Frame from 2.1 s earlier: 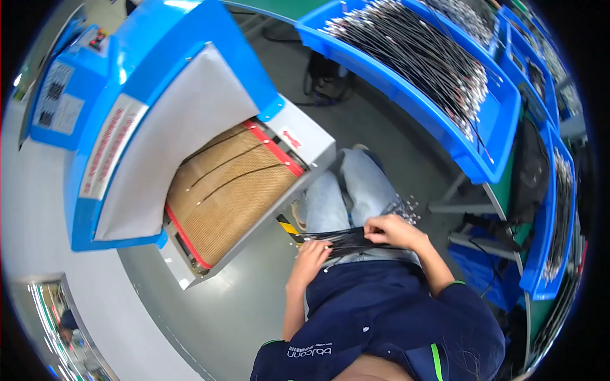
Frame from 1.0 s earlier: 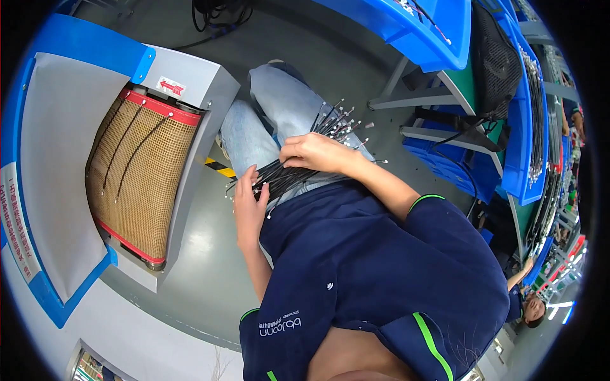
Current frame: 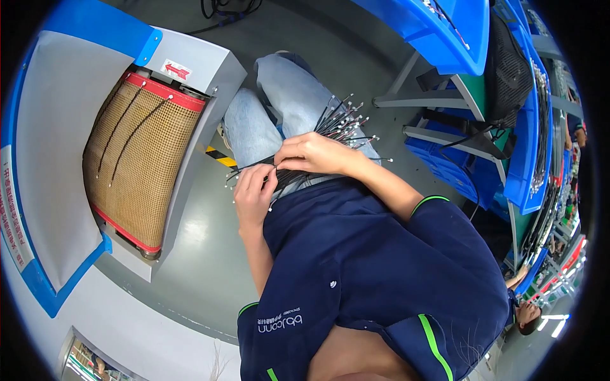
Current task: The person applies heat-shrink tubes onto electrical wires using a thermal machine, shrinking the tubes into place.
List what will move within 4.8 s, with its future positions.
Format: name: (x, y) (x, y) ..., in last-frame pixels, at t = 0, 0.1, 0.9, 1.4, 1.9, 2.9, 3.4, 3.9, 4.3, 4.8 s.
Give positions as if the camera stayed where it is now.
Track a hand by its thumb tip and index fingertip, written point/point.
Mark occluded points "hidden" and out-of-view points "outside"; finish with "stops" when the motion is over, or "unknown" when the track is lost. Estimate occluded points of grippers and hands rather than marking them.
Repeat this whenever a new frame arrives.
black wire with white connectors: (275, 167) (277, 165) (274, 165) (275, 150) (269, 140) (268, 149) (258, 150) (155, 142) (139, 133) (138, 133)
left hand: (272, 168)/(268, 165) (269, 168)/(267, 166) (267, 171)/(265, 168) (243, 177)/(240, 174) (218, 185)/(215, 183) (211, 192)/(208, 191) (197, 195)/(193, 193) (104, 203)/(102, 202) (90, 205)/(88, 205) (85, 238)/(79, 232)
right hand: (284, 168)/(279, 161) (284, 165)/(281, 158) (285, 166)/(277, 161) (304, 136)/(302, 129) (324, 114)/(320, 108) (326, 123)/(325, 118) (312, 123)/(313, 120) (159, 128)/(158, 121) (122, 135)/(116, 130) (219, 217)/(213, 206)

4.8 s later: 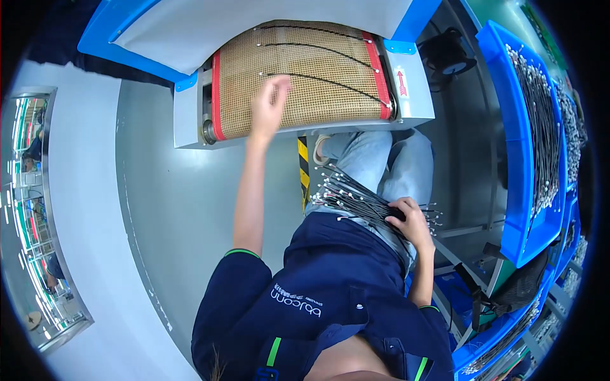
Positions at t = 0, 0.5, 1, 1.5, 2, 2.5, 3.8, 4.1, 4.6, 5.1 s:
left hand: (285, 86)/(288, 75) (370, 194)/(372, 184) (400, 201)/(398, 198) (418, 204)/(417, 199) (407, 200)/(405, 197) (424, 216)/(424, 212) (407, 204)/(411, 201) (391, 194)/(393, 191) (385, 193)/(387, 190) (380, 193)/(383, 190)
right hand: (389, 216)/(392, 207) (412, 213)/(414, 208) (444, 220)/(444, 213) (442, 218)/(442, 209) (460, 224)/(462, 216) (435, 220)/(434, 214) (448, 221)/(449, 218) (460, 228)/(461, 223) (461, 226)/(463, 223) (458, 229)/(458, 227)

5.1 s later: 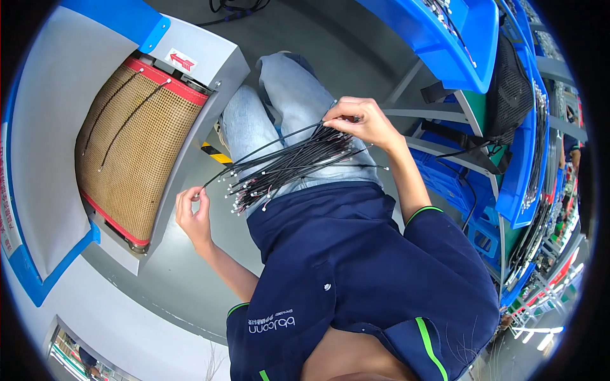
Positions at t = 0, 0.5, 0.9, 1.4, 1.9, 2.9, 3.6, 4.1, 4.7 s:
black wire with white connectors: (262, 148) (254, 151) (156, 151) (96, 154) (127, 132) stops
left hand: (202, 190)/(198, 188) (196, 189)/(192, 188) (124, 191)/(121, 190) (86, 191)/(84, 188) (123, 182)/(120, 173) (226, 181)/(226, 175) (259, 167)/(253, 158) stops
right hand: (328, 124)/(328, 120) (324, 127)/(323, 124) (229, 117)/(230, 109) (136, 123)/(131, 113) (290, 157)/(285, 146) (309, 135)/(306, 129) (275, 158)/(270, 152) stops

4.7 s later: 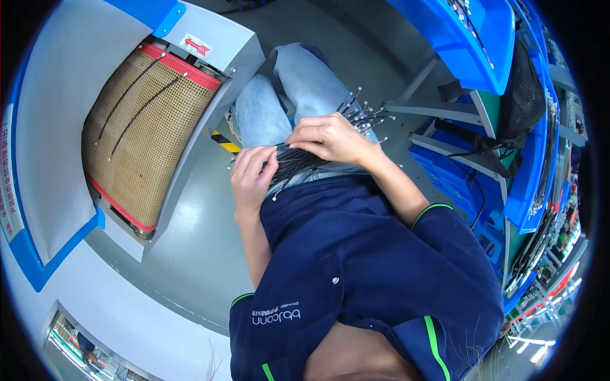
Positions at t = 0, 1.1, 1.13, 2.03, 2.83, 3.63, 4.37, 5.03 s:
black wire with white connectors: (282, 146) (280, 143) (280, 140) (271, 136) (260, 142) (106, 142) (143, 116) (143, 116)
left hand: (273, 153)/(271, 146) (255, 157)/(253, 154) (249, 159)/(247, 156) (211, 175)/(207, 173) (199, 178)/(195, 176) (88, 185)/(86, 183) (180, 171)/(182, 157) (272, 166)/(271, 159)
right hand: (296, 144)/(293, 139) (306, 137)/(304, 131) (313, 132)/(310, 125) (339, 110)/(337, 105) (328, 118)/(328, 114) (129, 112)/(126, 104) (303, 154)/(308, 145) (291, 160)/(285, 152)

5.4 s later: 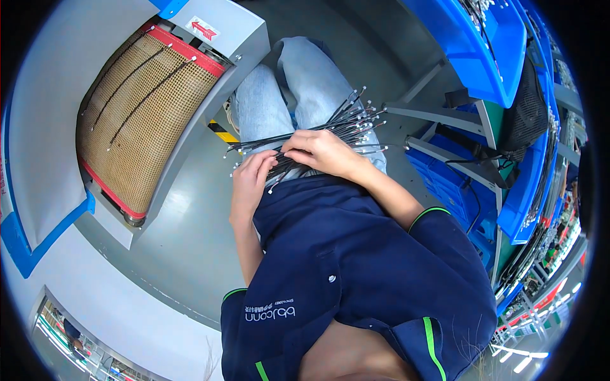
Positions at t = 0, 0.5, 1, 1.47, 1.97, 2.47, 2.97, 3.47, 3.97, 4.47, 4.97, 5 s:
black wire with white connectors: (279, 154) (279, 154) (280, 153) (281, 151) (286, 128) (289, 127) (287, 135) (283, 140) (165, 119) (114, 114) (145, 97) (145, 97)
left hand: (272, 158)/(272, 152) (273, 158)/(269, 152) (268, 157)/(267, 154) (264, 157)/(264, 154) (222, 170)/(218, 167) unknown
right hand: (289, 155)/(287, 149) (286, 155)/(285, 148) (290, 155)/(288, 148) (299, 150)/(297, 143) (367, 116)/(364, 108) (371, 113)/(372, 105) (368, 116)/(367, 110) (360, 125)/(361, 120) (220, 97)/(221, 88) (131, 86)/(128, 78) (308, 128)/(302, 123) (313, 127)/(307, 121)

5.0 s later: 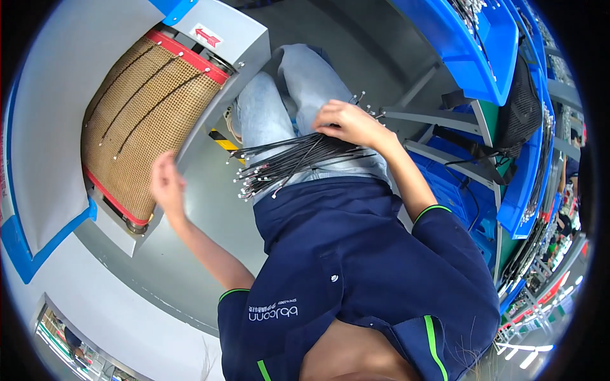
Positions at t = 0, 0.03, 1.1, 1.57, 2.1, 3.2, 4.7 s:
black wire with white connectors: hidden hidden (302, 141) (304, 154) (307, 154) (304, 135) (222, 127)
left hand: (169, 160)/(171, 151) (185, 157)/(188, 149) (263, 160)/(262, 153) (297, 158)/(294, 153) (298, 159)/(298, 155) (243, 169)/(240, 165) (159, 172)/(154, 169)
right hand: (321, 131)/(315, 125) (325, 130)/(319, 124) (341, 133)/(336, 127) (316, 155)/(312, 148) (320, 154)/(316, 148) (361, 118)/(360, 113) (303, 102)/(306, 98)

